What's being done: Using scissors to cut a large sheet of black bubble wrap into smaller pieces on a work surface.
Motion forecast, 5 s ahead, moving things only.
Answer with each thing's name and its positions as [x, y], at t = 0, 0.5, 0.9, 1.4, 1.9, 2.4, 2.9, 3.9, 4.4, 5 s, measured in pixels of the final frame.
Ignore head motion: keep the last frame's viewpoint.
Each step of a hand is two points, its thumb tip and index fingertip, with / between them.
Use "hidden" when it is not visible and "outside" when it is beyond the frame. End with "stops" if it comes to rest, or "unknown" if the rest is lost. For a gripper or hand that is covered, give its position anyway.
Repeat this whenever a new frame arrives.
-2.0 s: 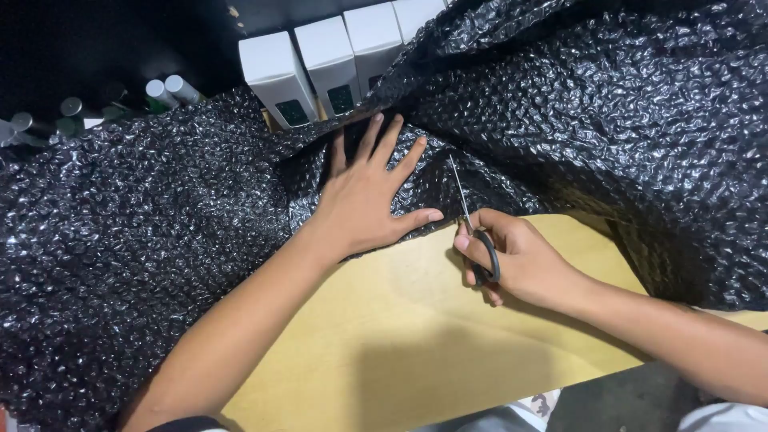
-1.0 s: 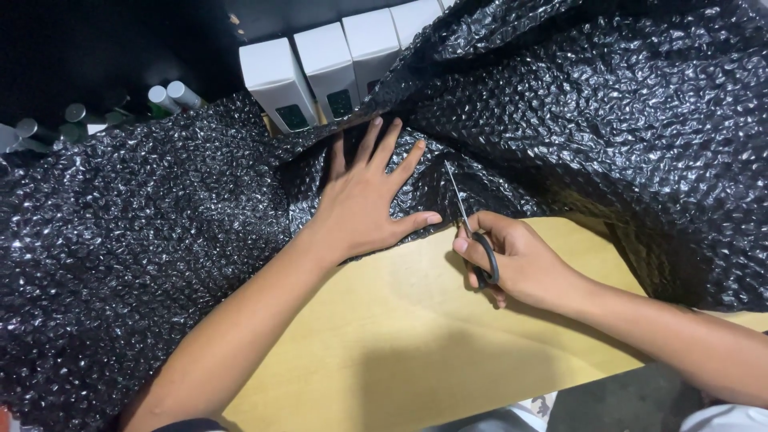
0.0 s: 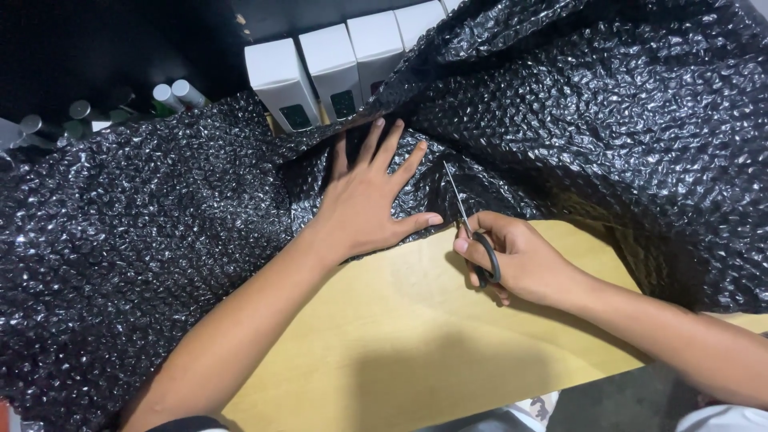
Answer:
left hand: [440, 220]/[425, 145] [440, 221]/[424, 146] [440, 220]/[425, 145] [440, 221]/[424, 145] [441, 220]/[424, 145] [442, 220]/[426, 143] [440, 221]/[425, 145] [434, 226]/[420, 136] [434, 223]/[419, 162] [433, 209]/[442, 164]

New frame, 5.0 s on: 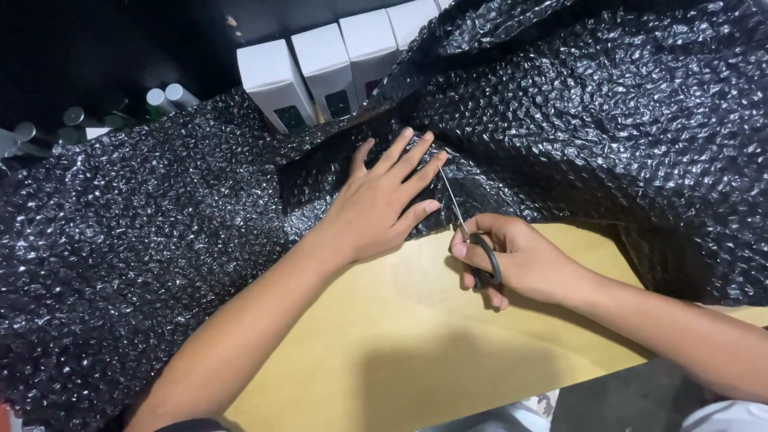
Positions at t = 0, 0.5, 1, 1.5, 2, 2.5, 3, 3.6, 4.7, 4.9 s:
left hand: [435, 205]/[444, 160] [440, 207]/[445, 163] [446, 216]/[443, 157] [448, 217]/[443, 157] stops

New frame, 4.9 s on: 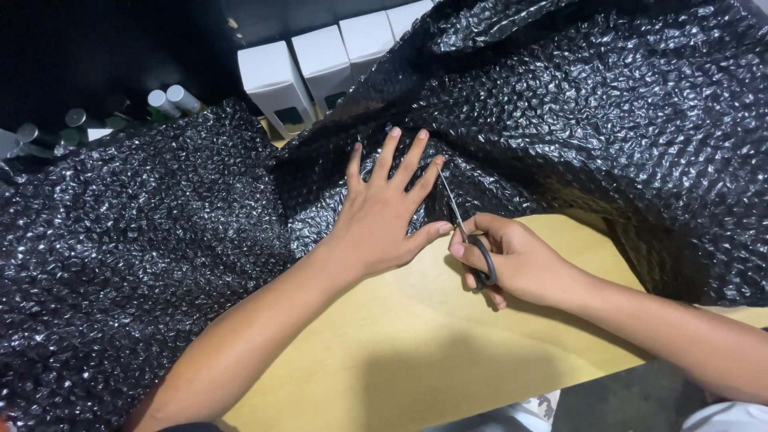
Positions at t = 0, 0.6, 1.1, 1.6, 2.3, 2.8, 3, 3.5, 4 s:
black-handled scissors: [463, 233] [518, 278] [492, 203] [482, 199] [492, 210] [484, 218] [484, 229] [501, 242] [492, 242]
large black bubble wrap sheet: [440, 151] [451, 156] [451, 158] [439, 154] [433, 147] [421, 146] [420, 144] [424, 153] [429, 157]
left hand: [451, 225]/[441, 161] [455, 244]/[445, 161] [445, 239]/[443, 163] [434, 230]/[428, 200] [420, 204]/[413, 202] [412, 197]/[409, 197] [411, 195]/[407, 200] [423, 216]/[415, 210] [433, 230]/[415, 217]
right hand: [452, 251]/[449, 251] [528, 300]/[527, 315] [481, 241]/[474, 201] [473, 234]/[474, 201] [490, 257]/[477, 231] [497, 249]/[468, 245] [491, 253]/[473, 260] [523, 249]/[490, 281] [492, 244]/[492, 285]

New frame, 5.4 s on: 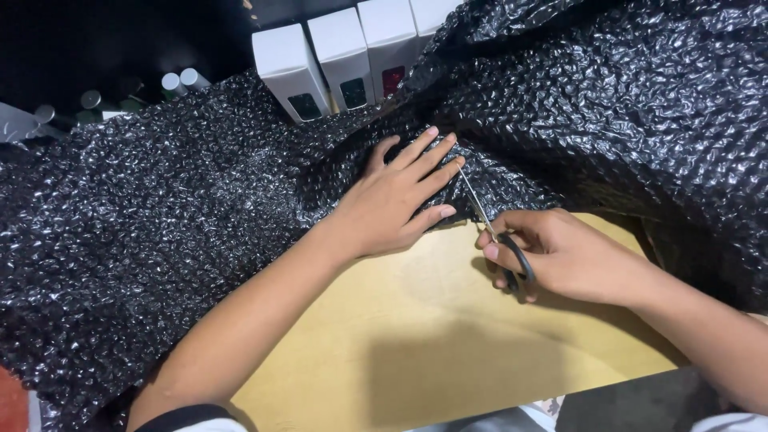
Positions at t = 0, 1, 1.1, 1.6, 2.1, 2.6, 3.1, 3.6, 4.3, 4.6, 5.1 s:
black-handled scissors: [493, 234] [482, 221] [481, 220] [480, 219] stops
left hand: [451, 209]/[462, 159] [450, 209]/[462, 159] [451, 210]/[461, 159] [451, 209]/[461, 158] [450, 208]/[459, 159] [451, 210]/[460, 160] [452, 210]/[460, 161] [452, 211]/[461, 160] [452, 210]/[459, 156] [433, 184]/[410, 192] [428, 177]/[409, 191]
right hand: [480, 243]/[485, 264] [469, 231]/[469, 252] [470, 229]/[467, 246] [471, 227]/[462, 237] [472, 229]/[462, 237] [469, 231]/[461, 239] stops

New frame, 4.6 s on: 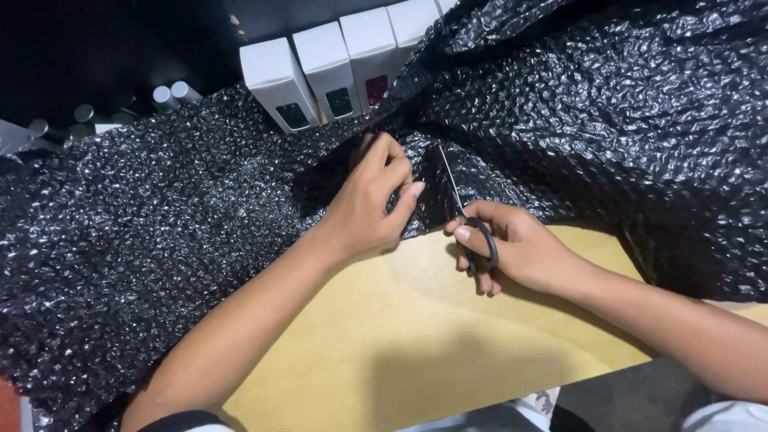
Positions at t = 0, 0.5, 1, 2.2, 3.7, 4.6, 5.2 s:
left hand: [421, 187]/[399, 196] [417, 180]/[398, 194] [423, 186]/[405, 192] [432, 205]/[442, 160] stops

